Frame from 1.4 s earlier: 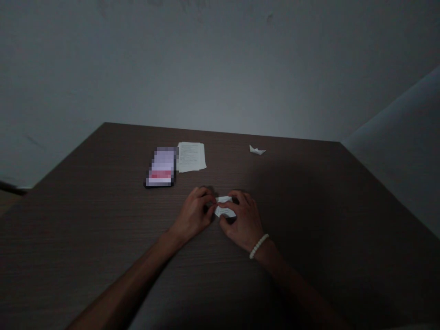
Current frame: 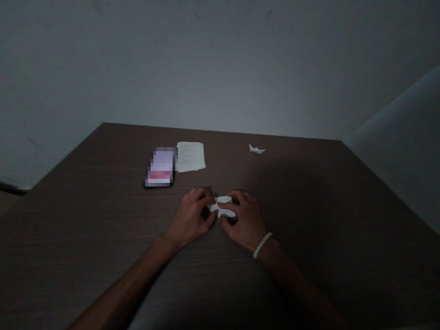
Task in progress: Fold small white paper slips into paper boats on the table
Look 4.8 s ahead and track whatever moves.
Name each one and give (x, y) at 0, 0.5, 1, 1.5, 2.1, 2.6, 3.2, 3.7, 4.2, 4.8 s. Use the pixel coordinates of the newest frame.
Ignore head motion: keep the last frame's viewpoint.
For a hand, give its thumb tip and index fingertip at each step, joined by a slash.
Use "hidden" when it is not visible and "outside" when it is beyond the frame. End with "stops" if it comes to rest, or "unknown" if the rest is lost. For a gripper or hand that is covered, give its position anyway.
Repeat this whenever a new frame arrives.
left hand: (215, 212)/(217, 205) (206, 205)/(210, 204) (204, 205)/(208, 205) (204, 206)/(209, 205) (204, 206)/(209, 205) (218, 215)/(210, 202) (205, 205)/(207, 204) (204, 206)/(207, 204) (207, 206)/(207, 202) (207, 207)/(206, 203)
right hand: (224, 217)/(218, 205) (224, 217)/(219, 205) (224, 222)/(210, 213) (224, 226)/(212, 215) (236, 235)/(221, 223) (236, 235)/(221, 222) (237, 234)/(221, 223) (236, 233)/(222, 226) (232, 234)/(216, 219) (224, 229)/(213, 216)

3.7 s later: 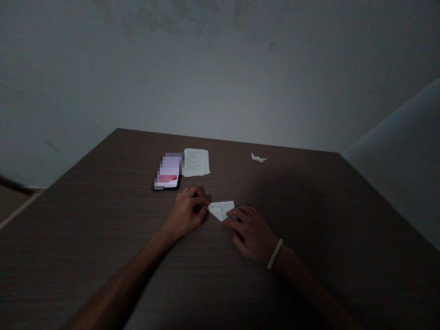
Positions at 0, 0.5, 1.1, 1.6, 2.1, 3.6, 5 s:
left hand: (206, 207)/(210, 206) (210, 208)/(209, 204) (209, 209)/(209, 204) (210, 207)/(209, 204) (211, 216)/(221, 213) (224, 226)/(222, 219) (215, 224)/(220, 223)
right hand: (234, 234)/(222, 226) (231, 234)/(217, 219) (224, 229)/(215, 217) (234, 235)/(222, 225) (232, 234)/(220, 224) (232, 216)/(229, 216) (233, 221)/(223, 222)

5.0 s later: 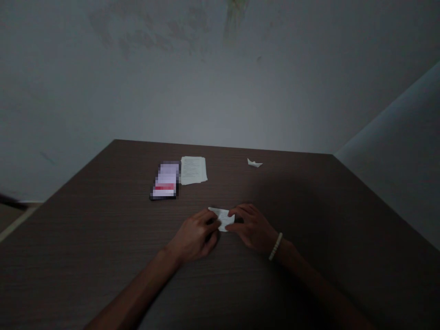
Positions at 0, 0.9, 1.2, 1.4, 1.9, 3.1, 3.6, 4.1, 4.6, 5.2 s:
left hand: (216, 233)/(221, 232) (218, 238)/(224, 233) (218, 239)/(224, 233) (217, 238)/(223, 235) (216, 239)/(220, 239) stops
right hand: (234, 229)/(225, 230) (233, 223)/(230, 224) (231, 221)/(230, 221) (229, 219)/(229, 219) (226, 217)/(229, 216) (227, 221)/(227, 222) (227, 219)/(228, 220) (227, 218)/(228, 216) stops

